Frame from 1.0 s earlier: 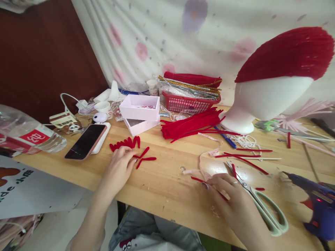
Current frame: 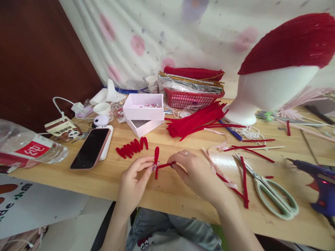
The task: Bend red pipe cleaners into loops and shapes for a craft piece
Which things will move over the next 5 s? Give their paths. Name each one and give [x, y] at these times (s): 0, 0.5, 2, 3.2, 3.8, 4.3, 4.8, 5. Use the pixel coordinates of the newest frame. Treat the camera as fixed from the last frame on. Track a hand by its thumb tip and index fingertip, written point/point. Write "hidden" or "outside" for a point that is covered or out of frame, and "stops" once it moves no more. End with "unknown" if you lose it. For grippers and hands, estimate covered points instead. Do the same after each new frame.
red pipe cleaner with two loops: [157, 165] [182, 183] [195, 199] [202, 191] [207, 193] [207, 194] [180, 160] [177, 158]
left hand: [151, 166]/[152, 160] [176, 183]/[170, 176] [198, 210]/[177, 205] [195, 203]/[185, 204] [192, 203]/[188, 211] [194, 201]/[186, 210] [177, 170]/[178, 165] [177, 164]/[176, 155]
right hand: [176, 164]/[167, 168] [197, 180]/[191, 183] [191, 179]/[178, 181] [194, 191]/[202, 207] [202, 183]/[199, 191] [212, 168]/[207, 186] [256, 180]/[259, 167] [238, 177]/[228, 173]

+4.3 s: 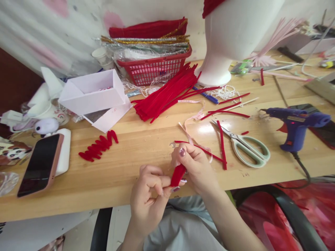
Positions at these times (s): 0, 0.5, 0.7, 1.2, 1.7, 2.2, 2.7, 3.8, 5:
pink measuring tape: [188, 134] [188, 134] [188, 134] [201, 139] [205, 161] [194, 170] [203, 171] [201, 149] hidden
red pipe cleaner with two loops: [178, 175] [151, 144] [148, 143] [147, 137] [147, 137] [147, 137] [147, 137] [147, 137] hidden
red pipe cleaner: [202, 149] [202, 149] [202, 149] [202, 149] [187, 141] [187, 135] [242, 144] [177, 169] [179, 160]
left hand: [169, 183]/[160, 198] [150, 156]/[151, 151] [149, 150]/[147, 140] [178, 129]/[183, 126] [169, 149]/[170, 149] [156, 151]/[158, 146] [153, 153]/[157, 148] [172, 165]/[173, 160] [168, 145]/[170, 143]
right hand: [177, 146]/[180, 164] [230, 142]/[231, 127] [214, 143]/[204, 142] [213, 146]/[207, 147] [193, 147]/[192, 149] [192, 133]/[190, 135] [253, 130]/[260, 128] [180, 169]/[179, 176] [184, 163]/[173, 170]

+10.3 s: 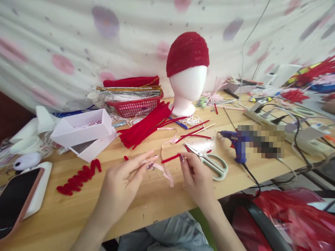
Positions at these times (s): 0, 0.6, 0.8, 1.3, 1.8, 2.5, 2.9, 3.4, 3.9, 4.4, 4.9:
pink measuring tape: [169, 176] [164, 187] [154, 163] stops
red pipe cleaner: [176, 157] [164, 169] [159, 162] [159, 171] [157, 173] [151, 172] [151, 174] [151, 172] [155, 171] [156, 176] [151, 181]
left hand: [148, 164]/[155, 153] [170, 170]/[165, 172] [159, 161]/[156, 162] [160, 163]/[157, 164] [153, 161]/[156, 165] [144, 165]/[154, 165] [143, 165]/[147, 166] [143, 160]/[148, 161] [148, 162]/[148, 157] [148, 165]/[146, 160] [142, 168]/[128, 162]
right hand: [182, 161]/[178, 157] [170, 168]/[161, 162] [165, 172]/[157, 163] [160, 179]/[153, 170] [159, 177]/[155, 190] [158, 180]/[160, 199] [155, 183]/[160, 203] [159, 180]/[146, 193] [163, 176]/[160, 192] [163, 182]/[162, 200] [162, 190]/[162, 208]

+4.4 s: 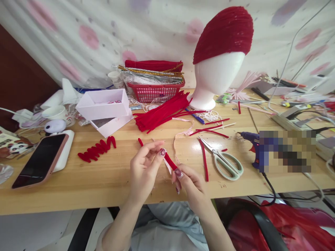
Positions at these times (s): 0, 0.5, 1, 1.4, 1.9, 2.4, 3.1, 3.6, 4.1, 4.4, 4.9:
red pipe cleaner: [171, 162] [167, 165] [162, 166] [163, 169] [162, 175] [158, 169] [158, 169] [156, 172] [156, 167] [158, 170] [156, 167]
left hand: [165, 150]/[163, 144] [160, 151]/[145, 143] [152, 156]/[158, 156] [161, 171]/[166, 155] [154, 163]/[155, 170] [149, 158]/[150, 161] [145, 160]/[150, 161] [144, 156]/[148, 161] [143, 156]/[152, 156] [154, 163]/[154, 169] [156, 167]/[155, 171]
right hand: [177, 169]/[173, 185] [176, 176]/[173, 192] [172, 171]/[171, 189] [170, 172]/[170, 188] [170, 178]/[170, 198] [167, 176]/[168, 195] [168, 174]/[168, 194] [166, 174]/[152, 187] [161, 175]/[159, 194] stops

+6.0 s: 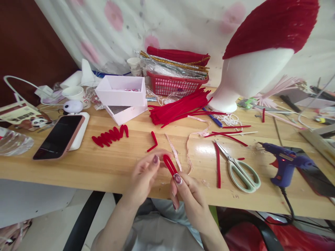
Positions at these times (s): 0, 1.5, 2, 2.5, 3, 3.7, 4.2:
red pipe cleaner: [170, 166] [179, 181] [180, 189] [172, 186] [187, 186] [177, 179] [186, 182]
left hand: [161, 156]/[169, 161] [173, 178]/[175, 174] [173, 184]/[169, 199] [178, 188]/[172, 193] [177, 184]/[179, 188] [178, 180]/[173, 185] [181, 187]/[182, 183]
right hand: [176, 175]/[172, 197] [181, 181]/[187, 193] [182, 190]/[187, 202] [181, 194]/[181, 200] [191, 190]/[197, 200] [181, 188]/[179, 191] [185, 179]/[190, 190]

